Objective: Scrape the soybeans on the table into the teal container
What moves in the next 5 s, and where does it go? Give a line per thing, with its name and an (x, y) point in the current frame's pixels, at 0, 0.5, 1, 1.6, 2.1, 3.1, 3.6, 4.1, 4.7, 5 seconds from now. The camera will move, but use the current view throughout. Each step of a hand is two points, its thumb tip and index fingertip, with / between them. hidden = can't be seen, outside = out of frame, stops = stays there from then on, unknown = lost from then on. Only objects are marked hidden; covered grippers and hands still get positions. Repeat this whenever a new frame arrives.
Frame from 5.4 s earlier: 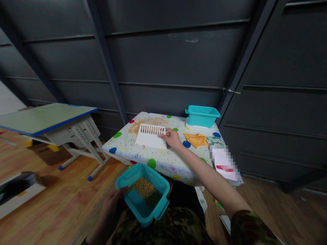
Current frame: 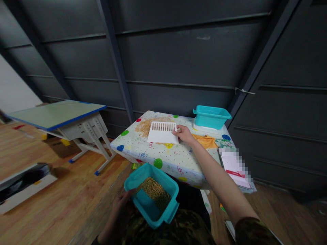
white slotted plastic scraper: (163, 133) (162, 134) (164, 131) (191, 145) (174, 145) (171, 157) (175, 147) (159, 151) (187, 137) (181, 139)
teal container with soybeans: (152, 194) (151, 194) (151, 192) (151, 189) (148, 187) (147, 184) (144, 181) (141, 180) (143, 183) (144, 185)
left hand: (140, 187)/(132, 198) (140, 186)/(131, 196) (139, 185)/(131, 197) (138, 183)/(131, 196) (137, 181)/(131, 193) (136, 178)/(130, 186) (132, 176)/(129, 183) (127, 175)/(124, 183) unknown
right hand: (170, 133)/(174, 131) (167, 135)/(175, 133) (169, 131)/(177, 130) (198, 147)/(205, 150) (180, 147)/(186, 148) (177, 158)/(183, 160) (180, 148)/(186, 151) (166, 153)/(173, 154) (193, 140)/(198, 142) (189, 141)/(193, 143)

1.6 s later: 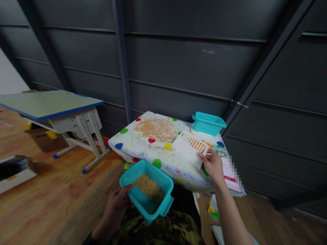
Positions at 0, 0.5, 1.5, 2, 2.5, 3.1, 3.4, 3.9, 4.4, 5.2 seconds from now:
white slotted plastic scraper: (190, 148) (174, 147) (171, 159) (175, 149) (159, 152) (186, 141) (181, 142) (173, 139) (169, 138) (165, 137)
teal container with soybeans: (147, 189) (145, 187) (144, 184) (141, 181) (138, 180) (139, 183) stops
left hand: (134, 183)/(125, 195) (134, 180)/(126, 192) (134, 178)/(126, 185) (130, 175)/(124, 182) (124, 174)/(120, 182) unknown
right hand: (196, 151)/(202, 154) (180, 149)/(184, 151) (177, 159)/(181, 162) (180, 151)/(185, 154) (167, 154)/(172, 156) (191, 144)/(196, 147) (188, 145)/(191, 147) (181, 143)/(184, 144) (176, 141)/(179, 142) (173, 141)/(178, 142)

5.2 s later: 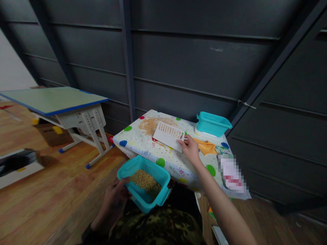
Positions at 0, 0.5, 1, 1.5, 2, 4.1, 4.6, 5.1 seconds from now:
white slotted plastic scraper: (169, 136) (167, 138) (168, 138) (169, 141) (183, 148) (174, 165) (176, 154) (167, 159)
teal container with soybeans: (144, 182) (144, 182) (144, 183) (143, 182) (147, 183) hidden hidden (140, 176)
right hand: (177, 140)/(182, 141) (176, 142)/(180, 142) (176, 141)/(181, 142) (179, 145)/(186, 148) (189, 151)/(193, 151) (182, 168)/(187, 163) (180, 156)/(187, 153) (174, 161)/(182, 158)

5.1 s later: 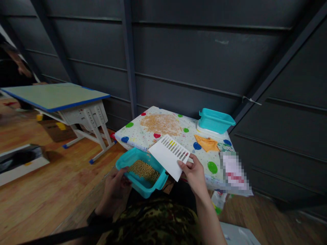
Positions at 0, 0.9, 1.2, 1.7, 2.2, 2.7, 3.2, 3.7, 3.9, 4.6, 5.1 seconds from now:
white slotted plastic scraper: (169, 155) (160, 149) (169, 139) (169, 125) (165, 128) (161, 127) (159, 129) (159, 129) (157, 130) stops
left hand: (129, 166)/(126, 173) (127, 165)/(122, 172) (127, 165)/(121, 173) (130, 169)/(125, 180) (128, 170)/(123, 180) (126, 172)/(122, 182) (126, 170)/(121, 180) (126, 168)/(122, 179) (125, 167)/(120, 179) (125, 166)/(117, 179) (125, 167)/(119, 178)
right hand: (176, 158)/(183, 155) (168, 152)/(172, 146) (177, 142)/(183, 139) (176, 129)/(179, 125) (173, 131)/(175, 126) (169, 132)/(170, 127) (167, 133)/(168, 128) (167, 133)/(167, 128) (166, 133)/(166, 128) stops

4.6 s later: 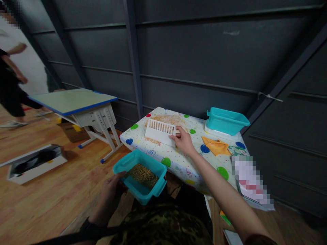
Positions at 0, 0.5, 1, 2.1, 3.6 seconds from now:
white slotted plastic scraper: (161, 133) (160, 133) (156, 136) (177, 138) (169, 146)
left hand: (129, 169)/(121, 182) (128, 170)/(123, 181) (128, 169)/(122, 181) (128, 171)/(125, 183) (129, 169)/(126, 178)
right hand: (169, 136)/(170, 131) (169, 137)/(170, 131) (166, 139)/(168, 133) (186, 141)/(191, 138) (178, 148)/(183, 143)

